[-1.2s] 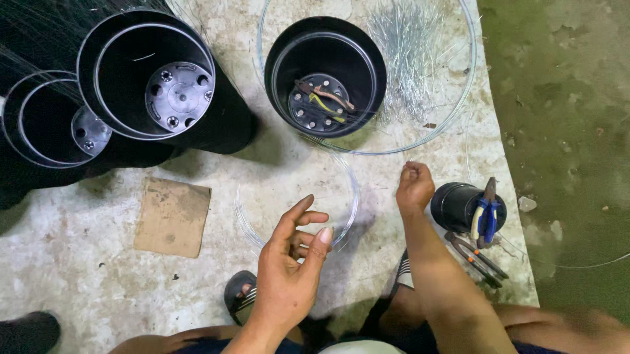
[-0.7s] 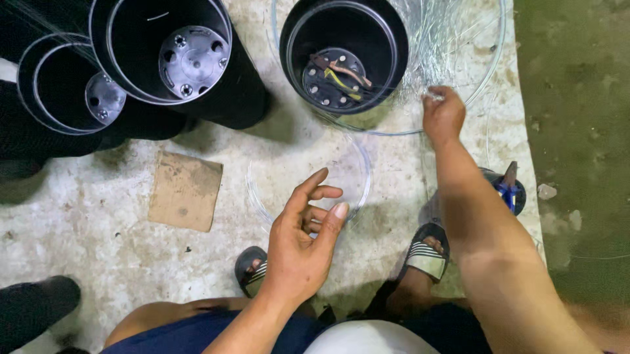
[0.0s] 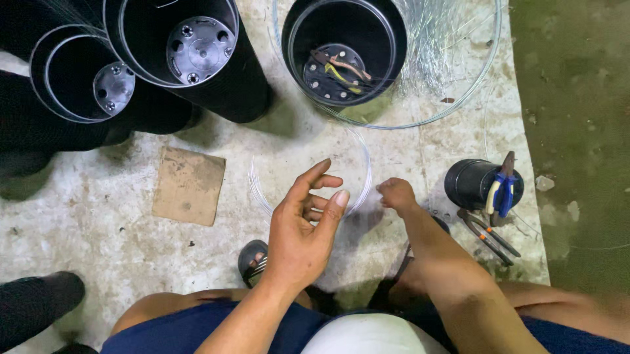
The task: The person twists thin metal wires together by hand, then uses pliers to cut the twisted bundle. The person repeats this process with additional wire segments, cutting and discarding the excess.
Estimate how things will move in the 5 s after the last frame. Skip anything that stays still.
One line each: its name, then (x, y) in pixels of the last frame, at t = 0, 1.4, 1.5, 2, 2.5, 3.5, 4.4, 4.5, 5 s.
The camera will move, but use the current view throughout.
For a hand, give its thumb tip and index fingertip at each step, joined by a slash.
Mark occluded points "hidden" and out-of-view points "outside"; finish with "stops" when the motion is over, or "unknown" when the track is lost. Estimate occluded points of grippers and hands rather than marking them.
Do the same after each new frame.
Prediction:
long thin silver wire: hidden (529, 160) (512, 178) (460, 177) (359, 162) (382, 189) (385, 201) (373, 193) (331, 224)
left hand: (344, 201)/(329, 163) (426, 301)/(360, 312) (384, 228)/(353, 255) (240, 146)/(246, 135) (295, 152)/(309, 137) (371, 205)/(377, 192) (373, 203)/(381, 204) (358, 191)/(369, 193) (319, 176)/(331, 178)
right hand: (377, 187)/(378, 190) (560, 134)/(560, 124) (559, 134)/(559, 126) (468, 162)/(471, 144) (406, 206)/(394, 186) (399, 185)/(410, 163) (396, 187)/(399, 170) (388, 197)/(400, 164) (342, 242)/(342, 229)

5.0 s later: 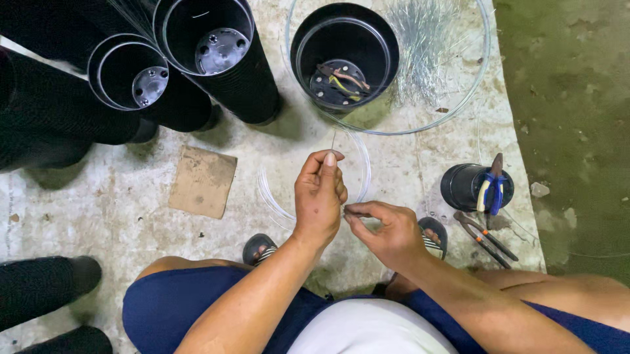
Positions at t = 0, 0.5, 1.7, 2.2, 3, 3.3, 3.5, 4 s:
long thin silver wire: (341, 202) (344, 206) (336, 197) (324, 197) (361, 184) (354, 178) stops
left hand: (330, 156)/(341, 160) (330, 156)/(339, 159) (255, 158)/(266, 157) (270, 145)/(281, 141) (383, 197)/(382, 188) (380, 196)/(381, 194) stops
right hand: (350, 220)/(350, 208) (353, 216)/(353, 211) (422, 219)/(430, 209) (414, 200)/(415, 199) (394, 195)/(394, 193) (389, 201)/(384, 200) (395, 197)/(385, 195) (389, 200)/(384, 201)

